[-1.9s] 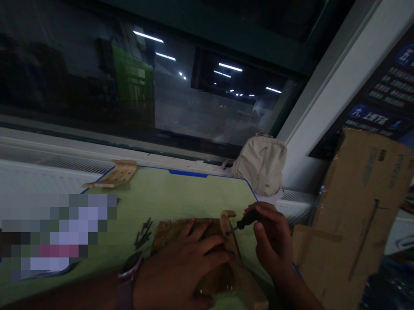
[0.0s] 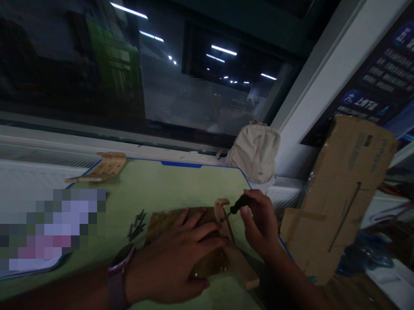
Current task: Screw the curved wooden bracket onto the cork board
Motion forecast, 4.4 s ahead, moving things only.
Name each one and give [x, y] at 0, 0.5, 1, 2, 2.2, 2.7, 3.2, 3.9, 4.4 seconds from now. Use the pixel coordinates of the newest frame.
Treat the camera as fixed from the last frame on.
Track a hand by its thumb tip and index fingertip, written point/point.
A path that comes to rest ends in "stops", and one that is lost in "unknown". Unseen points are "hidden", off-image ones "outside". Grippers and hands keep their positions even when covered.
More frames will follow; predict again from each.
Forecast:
left hand: [202, 288]/[228, 245] [203, 289]/[230, 244] [202, 289]/[228, 244] [202, 287]/[227, 244] [206, 289]/[228, 244] [210, 292]/[228, 245] [211, 290]/[228, 243] [212, 290]/[229, 242] [209, 280]/[229, 243]
right hand: [243, 207]/[243, 193] [242, 205]/[246, 193] [247, 210]/[245, 199] [242, 211]/[246, 197] [246, 217]/[240, 198] [251, 207]/[247, 194] [249, 209]/[246, 199] [248, 212]/[244, 201] [251, 208]/[254, 200]

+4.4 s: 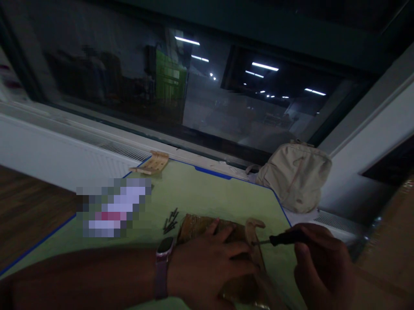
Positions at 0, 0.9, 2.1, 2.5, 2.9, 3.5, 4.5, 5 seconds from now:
small black-handled screwdriver: [279, 239] [269, 233] [281, 244] [278, 247] [272, 235] [274, 237] stops
left hand: [234, 308]/[260, 274] outside/[259, 274] [246, 289]/[257, 274] [245, 285]/[251, 272] [246, 286]/[256, 273] outside/[260, 278] outside/[259, 276] outside/[259, 272]
right hand: [293, 241]/[299, 234] [271, 247]/[279, 225] [291, 233]/[288, 236] [285, 250]/[283, 236] [285, 243]/[283, 228] [286, 244]/[285, 229] [278, 233]/[291, 223] [286, 234]/[291, 223]

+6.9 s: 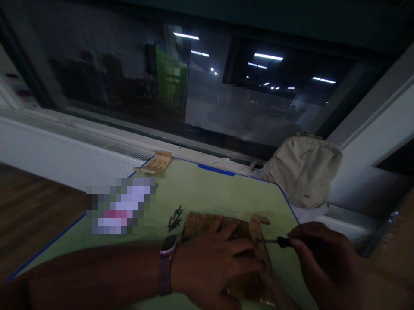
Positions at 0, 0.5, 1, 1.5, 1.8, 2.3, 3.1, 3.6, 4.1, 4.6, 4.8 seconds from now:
small black-handled screwdriver: [285, 242] [283, 236] [284, 233] [285, 234] [284, 238] [282, 233] [284, 234] [284, 240] [279, 231] [282, 235] [283, 233]
left hand: outside/[265, 269] outside/[265, 273] [226, 297]/[263, 273] [227, 301]/[263, 273] [227, 300]/[263, 274] outside/[260, 271] outside/[263, 269] outside/[263, 271] outside/[261, 270] outside/[261, 270] outside/[261, 269]
right hand: [287, 237]/[296, 237] [281, 232]/[300, 220] [281, 235]/[292, 222] [282, 233]/[292, 221] [292, 243]/[291, 226] [291, 237]/[292, 221] [286, 233]/[297, 220] [289, 238]/[299, 231] [280, 234]/[288, 220] [287, 235]/[294, 225] [285, 233]/[290, 218]

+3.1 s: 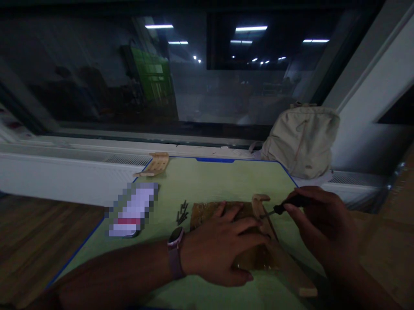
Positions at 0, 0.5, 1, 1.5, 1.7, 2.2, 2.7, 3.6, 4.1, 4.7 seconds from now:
left hand: [253, 285]/[270, 241] [254, 287]/[270, 243] [255, 284]/[269, 242] [255, 293]/[268, 242] [255, 293]/[268, 241] [253, 290]/[270, 242] [249, 288]/[270, 243] [243, 282]/[269, 243] stops
right hand: [286, 205]/[294, 190] [289, 208]/[296, 200] [281, 207]/[286, 192] [286, 206]/[291, 196] [285, 204]/[286, 190] [288, 205]/[289, 191] [293, 198]/[293, 191] [294, 207]/[286, 189] [293, 208]/[288, 191] [294, 202]/[294, 194]

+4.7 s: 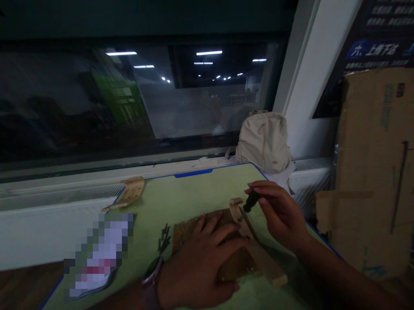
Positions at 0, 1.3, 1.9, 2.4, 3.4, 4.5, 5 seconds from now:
left hand: [233, 297]/[250, 245] [238, 295]/[251, 244] [240, 297]/[250, 244] [239, 299]/[251, 246] [242, 300]/[251, 245] [239, 299]/[250, 245] [235, 297]/[251, 245]
right hand: [258, 200]/[254, 193] [256, 204]/[250, 192] [253, 209]/[251, 198] [254, 206]/[254, 194] stops

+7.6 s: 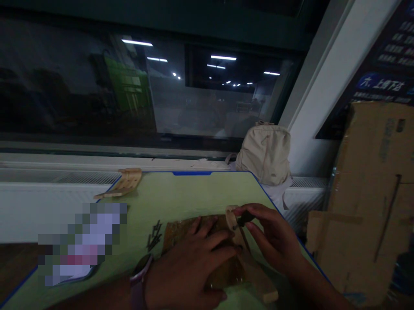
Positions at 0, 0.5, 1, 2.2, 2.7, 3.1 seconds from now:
left hand: [217, 309]/[241, 255] outside/[241, 254] outside/[242, 254] [225, 309]/[243, 255] [222, 308]/[242, 254] [219, 307]/[241, 254]
right hand: [247, 224]/[246, 211] [249, 221]/[245, 204] [251, 215]/[248, 201] [255, 212]/[248, 199] [256, 213]/[251, 201] [255, 213]/[255, 203]

